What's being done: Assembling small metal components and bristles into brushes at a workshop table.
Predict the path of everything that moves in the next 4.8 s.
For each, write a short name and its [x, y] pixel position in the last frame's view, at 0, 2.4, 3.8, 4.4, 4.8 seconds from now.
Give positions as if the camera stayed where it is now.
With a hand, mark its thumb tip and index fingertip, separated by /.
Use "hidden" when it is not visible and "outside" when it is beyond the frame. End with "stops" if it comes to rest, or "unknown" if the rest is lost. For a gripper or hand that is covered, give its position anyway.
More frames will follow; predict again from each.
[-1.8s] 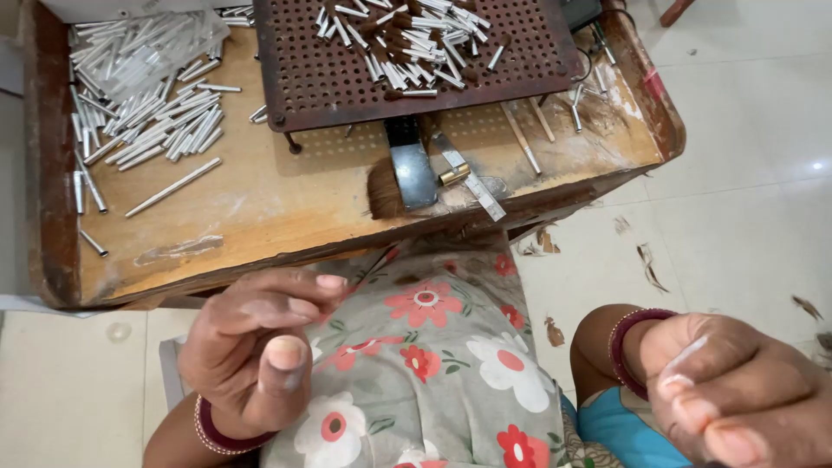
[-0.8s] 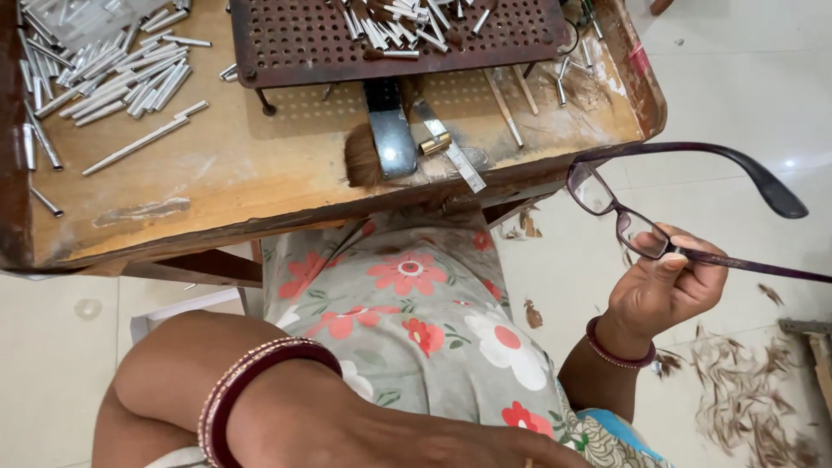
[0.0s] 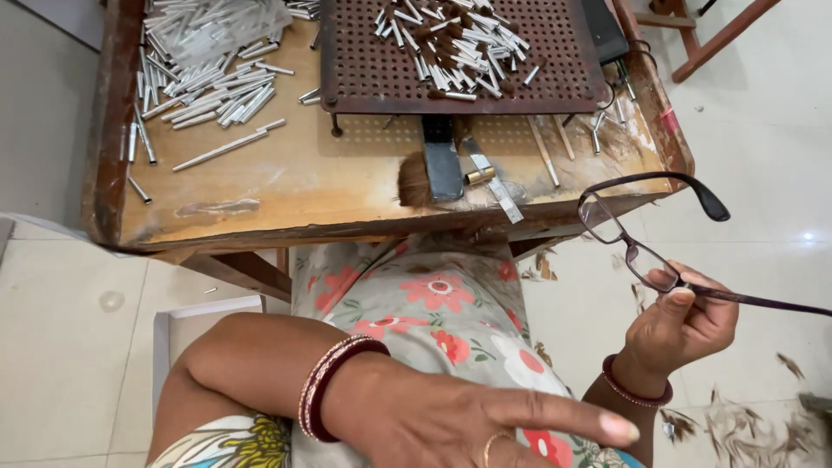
purple-framed eyeglasses: [629, 243] [598, 244] [618, 393] hidden hidden
left hand: outside/[602, 458] [633, 426]/[672, 413] [338, 360]/[334, 343] unknown
right hand: [682, 300]/[684, 282] [645, 292]/[652, 278] [687, 393]/[724, 388] unknown

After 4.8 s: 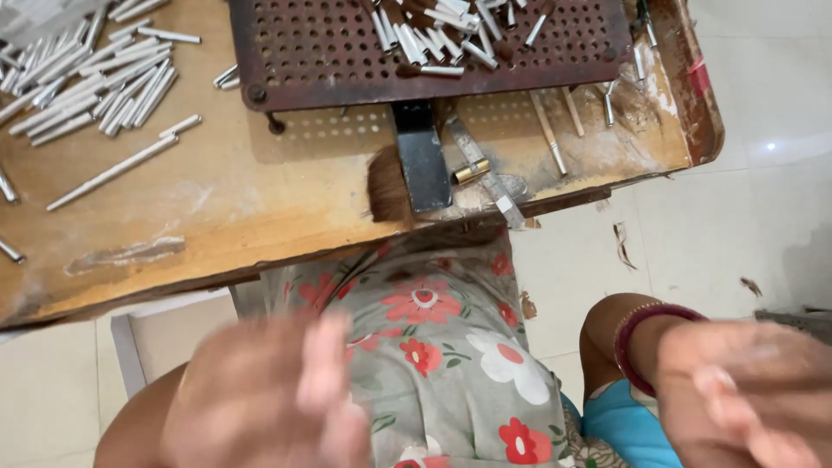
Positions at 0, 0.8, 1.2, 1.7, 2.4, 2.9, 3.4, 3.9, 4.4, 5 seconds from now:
small brass cylinder mould: [471, 170] [471, 170] [471, 170] [507, 130] [516, 140] [518, 134] [499, 143] stops
small tuft of brown bristles: hidden hidden hidden hidden hidden hidden hidden hidden [394, 188] [454, 214]
left hand: [375, 311]/[360, 273] [378, 216]/[380, 185] [379, 199]/[377, 169] [380, 192]/[366, 152] [373, 185]/[362, 163] [360, 175]/[354, 151] [408, 208]/[361, 129] [370, 205]/[353, 159] [383, 203]/[373, 190] [444, 216]/[438, 220]

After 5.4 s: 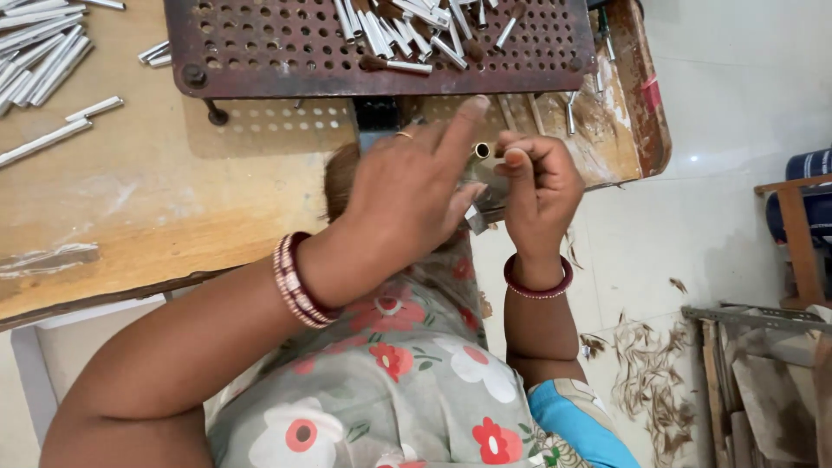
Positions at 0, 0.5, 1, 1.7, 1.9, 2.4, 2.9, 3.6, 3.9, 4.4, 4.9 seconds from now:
small tuft of brown bristles: [493, 162] [490, 165] [486, 155] [495, 158] [495, 160] [494, 154] [494, 158] [461, 224] [444, 226] [484, 227] [490, 218]
left hand: [480, 176]/[474, 95] [464, 175]/[497, 98] [407, 176]/[400, 126] [303, 157]/[288, 147] [302, 159]/[287, 149] [306, 160]/[293, 152] [322, 174]/[306, 164] [452, 228]/[444, 229] [438, 231]/[434, 238] [174, 40]/[143, 26] [175, 39]/[160, 11]
right hand: [516, 153]/[514, 150] [492, 163]/[495, 155] [474, 178]/[512, 135] [465, 169]/[488, 164] [464, 168]/[486, 166] [464, 165]/[488, 157] [505, 145]/[510, 148] [489, 239]/[479, 215] [447, 244]/[457, 217] [502, 238]/[509, 219] [500, 229]/[509, 209]

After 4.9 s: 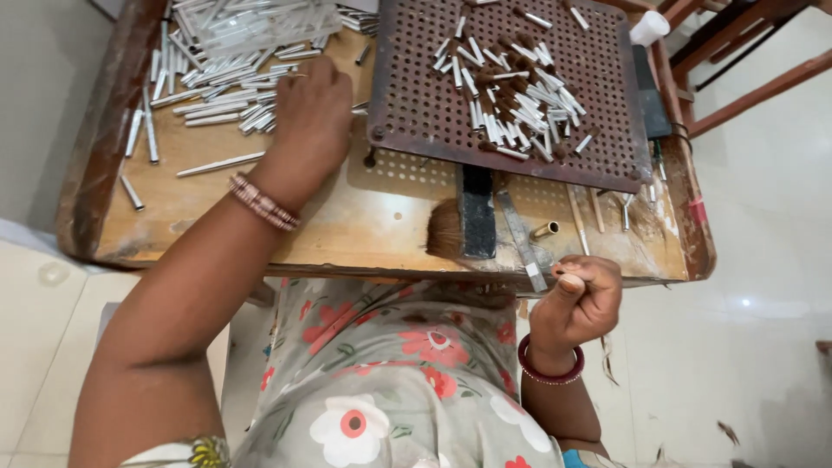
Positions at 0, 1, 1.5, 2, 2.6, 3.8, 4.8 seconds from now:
small tuft of brown bristles: [559, 273] [518, 287] [522, 299] [527, 305] [516, 294] [492, 266] [454, 231]
short silver metal ferrule: hidden [507, 282] [509, 293] [501, 295] [496, 290] [481, 262] [439, 218]
wooden rod with metal tip: [577, 220] [577, 220] [577, 220] [577, 220] [577, 220] [577, 220] [507, 284]
left hand: [345, 111]/[343, 93] [489, 285]/[498, 266] [494, 296]/[502, 276] [475, 295]/[494, 278] [478, 296]/[487, 278] [478, 275]/[482, 265] [436, 224]/[439, 221]
right hand: [568, 281]/[574, 270] [533, 288]/[528, 282] [514, 301]/[531, 298] [496, 330]/[527, 278] [497, 373]/[535, 269] [508, 272]/[520, 261] [529, 311]/[538, 300]

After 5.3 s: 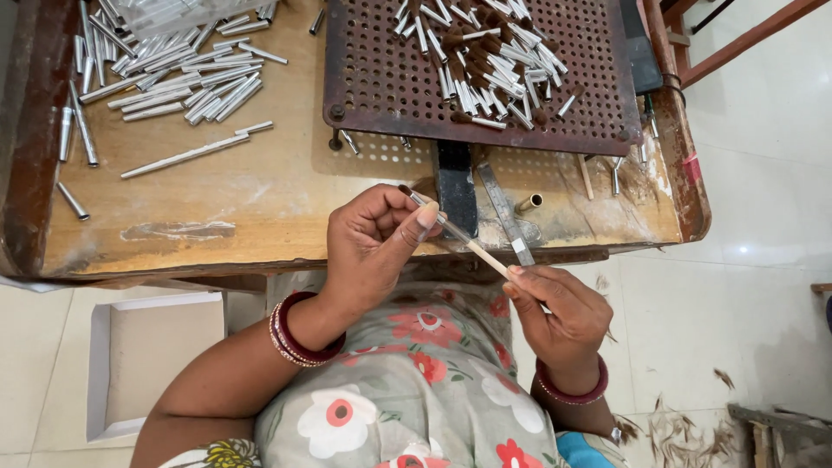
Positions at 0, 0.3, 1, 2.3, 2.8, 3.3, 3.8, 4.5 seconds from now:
small tuft of brown bristles: [404, 190] [421, 207] [464, 258] [536, 262] [531, 259] hidden hidden hidden
short silver metal ferrule: [426, 207] [440, 224] [479, 273] [544, 280] [538, 279] [486, 251] hidden hidden
wooden rod with metal tip: [487, 257] [580, 207] [574, 177] stops
left hand: [424, 214]/[423, 214] [429, 227]/[436, 220] [462, 256]/[469, 253] [498, 323]/[490, 299] [507, 294]/[502, 283] [472, 253]/[470, 238] [426, 250]/[431, 190] [398, 229]/[392, 189]
right hand: [513, 281]/[522, 271] [591, 242]/[597, 225] [477, 285]/[490, 271] [545, 286]/[551, 279] [536, 289]/[549, 285] [490, 258]/[495, 249] [475, 212]/[485, 194] [420, 232]/[425, 230]

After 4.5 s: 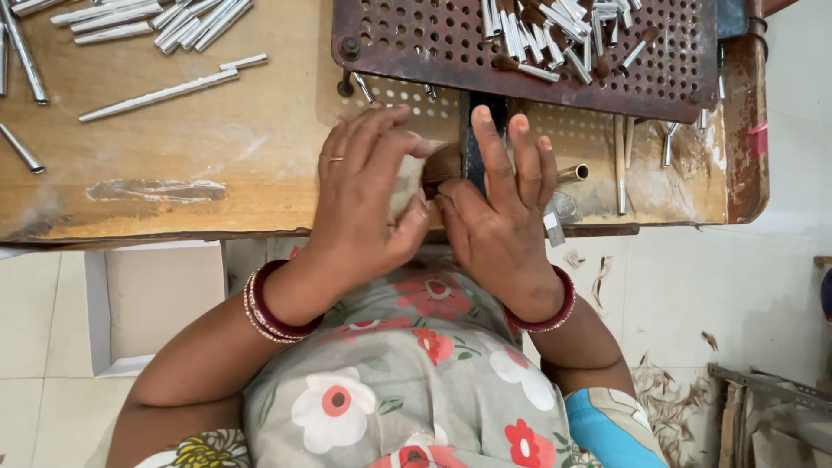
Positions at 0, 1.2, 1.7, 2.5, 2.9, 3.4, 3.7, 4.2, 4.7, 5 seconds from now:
small brass cylinder mould: [572, 173] [572, 173] [572, 173] [572, 173] [584, 166] [596, 154] [600, 164] stops
small tuft of brown bristles: [434, 192] [520, 234] [596, 174] [597, 155] [581, 164] [588, 152] [588, 155] [601, 200] [579, 226] [566, 225]
left hand: [421, 191]/[418, 142] [517, 235]/[507, 235] [575, 180]/[624, 107] [574, 169]/[617, 80] [449, 136]/[429, 144] [439, 129]/[423, 127] [440, 134]/[425, 126] [562, 200]/[563, 165] [570, 218]/[555, 227] [555, 223]/[537, 227]
right hand: [444, 194]/[450, 191] [517, 247]/[525, 229] [609, 164]/[603, 163] [568, 189]/[644, 130] [550, 169]/[575, 166] [553, 160]/[578, 163] [584, 148]/[598, 148] [643, 207]/[626, 200] [569, 246]/[573, 209] [563, 230]/[568, 221]

